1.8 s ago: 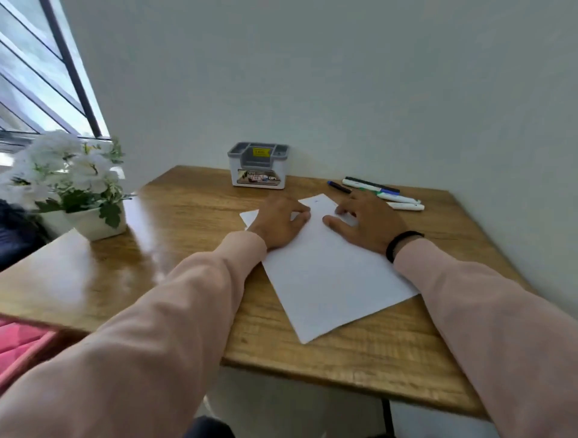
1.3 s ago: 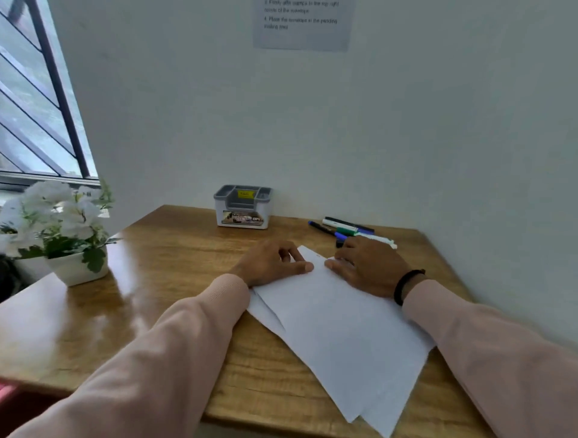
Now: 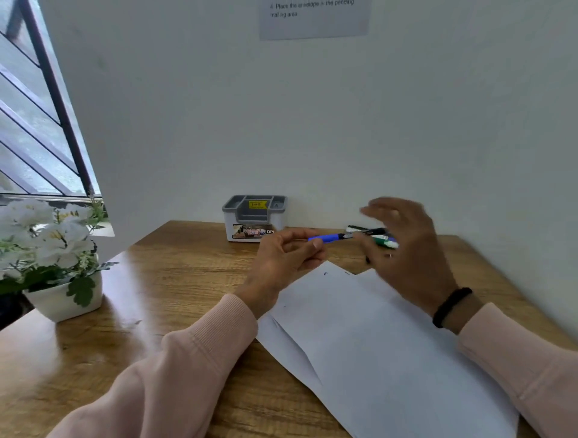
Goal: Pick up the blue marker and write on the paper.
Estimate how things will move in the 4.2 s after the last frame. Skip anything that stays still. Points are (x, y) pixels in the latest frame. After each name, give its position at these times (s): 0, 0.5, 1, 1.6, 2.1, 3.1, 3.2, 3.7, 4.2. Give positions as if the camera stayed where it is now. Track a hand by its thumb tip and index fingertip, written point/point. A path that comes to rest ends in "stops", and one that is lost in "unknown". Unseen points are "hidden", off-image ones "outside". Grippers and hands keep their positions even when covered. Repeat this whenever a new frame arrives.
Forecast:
stapled white paper sheets: (384, 352) (384, 352) (384, 352) (402, 359) (364, 358) stops
black-barreled blue marker: (348, 236) (354, 251) (341, 260) (377, 279) (351, 299) (337, 294) (336, 292) (339, 290) (340, 289)
small blue marker cap: (323, 239) (339, 244) (283, 231) hidden hidden (267, 287) stops
left hand: (319, 242)/(320, 235) (330, 243)/(341, 244) (277, 222)/(285, 221) (306, 298)/(319, 281) (303, 300)/(318, 292) (296, 310)/(314, 293) stops
right hand: (360, 235)/(364, 211) (342, 248)/(338, 237) (335, 257)/(329, 243) (335, 286)/(342, 294) (319, 308)/(314, 307) (307, 308)/(309, 316) (305, 307)/(308, 315) (309, 305)/(311, 313) (311, 303)/(315, 313)

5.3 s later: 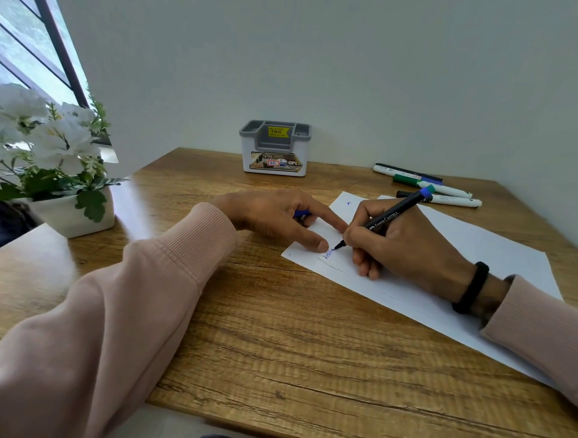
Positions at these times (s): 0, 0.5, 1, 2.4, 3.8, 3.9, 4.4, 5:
black-barreled blue marker: (384, 218) (388, 224) (386, 213) (387, 213) (397, 204) (395, 206) (386, 211) (371, 218)
small blue marker cap: (301, 214) (301, 214) (300, 215) (306, 210) (318, 244) (312, 241) (307, 194) (313, 175)
left hand: (331, 243)/(356, 225) (329, 244)/(350, 225) (328, 244)/(352, 231) (336, 230)/(347, 223) (328, 243)/(338, 231) (319, 239)/(327, 229) (313, 192)/(320, 182) (304, 166)/(308, 164)
right hand: (348, 234)/(353, 242) (342, 235)/(337, 237) (347, 232)/(349, 238) (346, 228)/(351, 237) (382, 182)/(357, 203) (381, 183)/(357, 203) (369, 197)/(357, 197) (351, 211)/(340, 199)

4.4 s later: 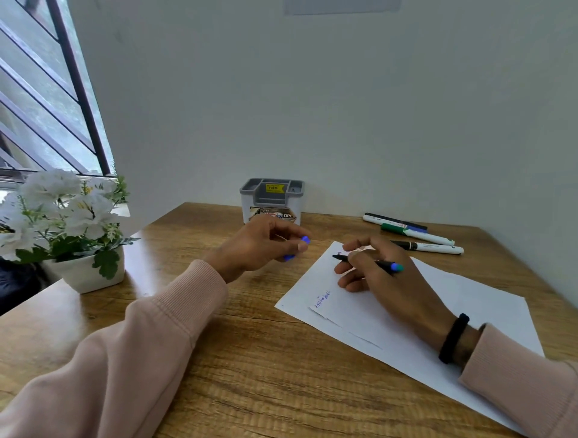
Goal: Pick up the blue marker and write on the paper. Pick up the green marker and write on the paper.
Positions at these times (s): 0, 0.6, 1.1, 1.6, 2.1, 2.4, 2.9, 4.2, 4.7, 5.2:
black-barreled blue marker: (368, 263) (353, 271) (350, 269) (350, 265) (349, 270) (351, 272) (280, 187) (297, 192) stops
small blue marker cap: (297, 248) (302, 231) (306, 234) (317, 239) (321, 249) (326, 254) (262, 182) (297, 187) stops
white-barreled green marker: (417, 235) (417, 235) (417, 235) (417, 235) (417, 235) (417, 235) (417, 235) hidden (414, 234) (366, 236)
green marker cap: (392, 228) (392, 228) (392, 228) (392, 228) (392, 228) (392, 228) (392, 228) hidden (391, 229) (343, 234)
left hand: (303, 245)/(310, 236) (295, 222)/(299, 220) (298, 225)/(303, 224) (309, 228)/(314, 231) (313, 233)/(319, 242) (322, 240)/(323, 244) (276, 183)/(261, 173) (316, 221)/(328, 213) (322, 226)/(322, 232) (342, 242)/(348, 208)
right hand: (353, 249)/(343, 250) (335, 264)/(325, 253) (332, 264)/(322, 249) (335, 262)/(330, 247) (333, 268)/(337, 262) (332, 265)/(336, 260) (327, 277)/(332, 269) (390, 220)/(381, 221) (409, 236)/(411, 230) (355, 240)/(348, 225)

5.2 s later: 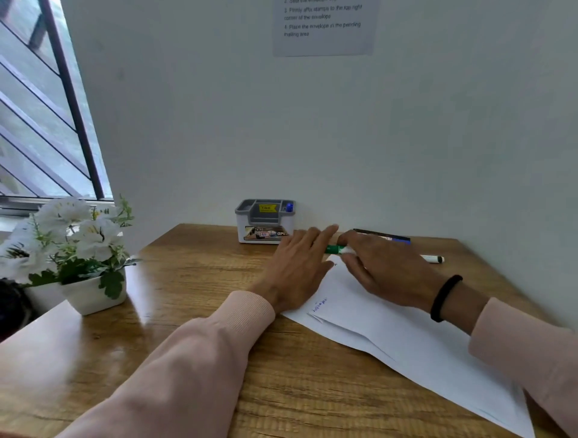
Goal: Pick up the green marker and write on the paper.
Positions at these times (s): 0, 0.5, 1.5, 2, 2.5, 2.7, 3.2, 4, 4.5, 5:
white-barreled green marker: (354, 250) (356, 273) (367, 259) (375, 245) (374, 270) (377, 273) (361, 279) (362, 281) (363, 278) (364, 276)
green marker cap: (333, 249) (340, 272) (353, 258) (308, 231) (307, 271) (308, 274) (301, 276) stops
left hand: (332, 257)/(336, 225) (339, 275)/(331, 271) (341, 252)/(339, 273) (302, 227)/(317, 236) (338, 287)/(340, 273) (336, 291)/(344, 280) (331, 295)/(345, 278) stops
right hand: (344, 254)/(338, 240) (339, 276)/(357, 275) (350, 259)/(369, 272) (374, 242)/(366, 240) (358, 256)/(353, 269) (352, 277)/(341, 279) (340, 291)/(344, 295) (336, 289)/(348, 296) (338, 286)/(350, 295) (339, 282)/(353, 291)

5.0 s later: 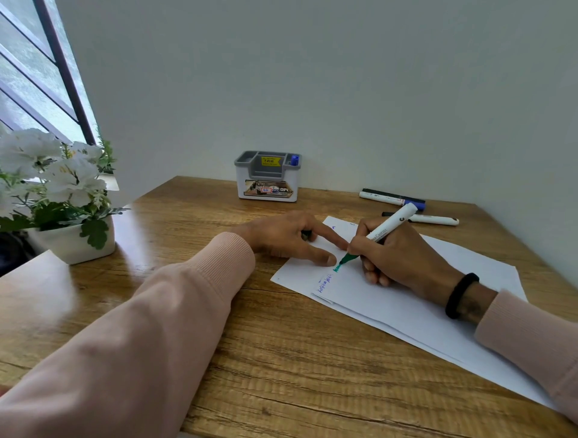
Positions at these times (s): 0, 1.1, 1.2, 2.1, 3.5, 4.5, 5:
white-barreled green marker: (378, 235) (383, 231) (384, 230) (382, 214) (354, 234) (367, 206) (376, 199)
green marker cap: (306, 235) (306, 234) (306, 235) (299, 203) (310, 208) (338, 189) (350, 197)
left hand: (337, 257)/(352, 243) (337, 256)/(352, 242) (337, 256)/(353, 243) (314, 208)/(321, 197) (312, 213)/(327, 186) (321, 180)/(324, 184) (342, 200)/(341, 191)
right hand: (346, 243)/(362, 253) (349, 238)/(359, 251) (352, 235)/(361, 247) (380, 196)/(363, 199) (341, 230)/(335, 217) (366, 207)/(370, 186) (374, 210)/(376, 188)

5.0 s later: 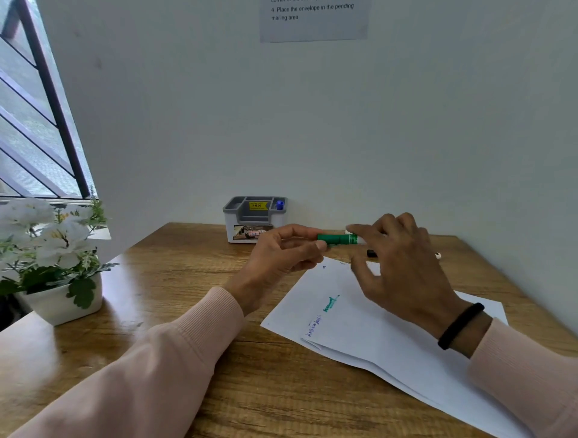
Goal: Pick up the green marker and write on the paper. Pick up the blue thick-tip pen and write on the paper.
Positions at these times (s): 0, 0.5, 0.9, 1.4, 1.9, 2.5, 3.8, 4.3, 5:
white-barreled green marker: (358, 239) (378, 260) (367, 264) (308, 207) (232, 187) (231, 208) stops
green marker cap: (332, 239) (358, 268) (351, 272) (289, 212) (228, 170) (229, 203) stops
thick white marker with blue cap: (352, 230) (352, 230) (352, 230) (352, 230) (352, 230) (352, 230) (364, 239) (348, 255) (352, 259)
left hand: (323, 245)/(322, 236) (345, 263)/(348, 268) (346, 265)/(350, 264) (277, 203)/(285, 209) (197, 204)/(210, 210) (225, 217)/(230, 222) (330, 251)/(333, 234) (330, 252)/(330, 244) (322, 248)/(328, 250)
right hand: (354, 253)/(355, 231) (337, 275)/(384, 273) (331, 280)/(359, 267) (300, 213)/(294, 203) (224, 181)/(215, 159) (235, 195)/(239, 181) (353, 231)/(356, 240) (333, 256)/(334, 241) (329, 257)/(347, 269)

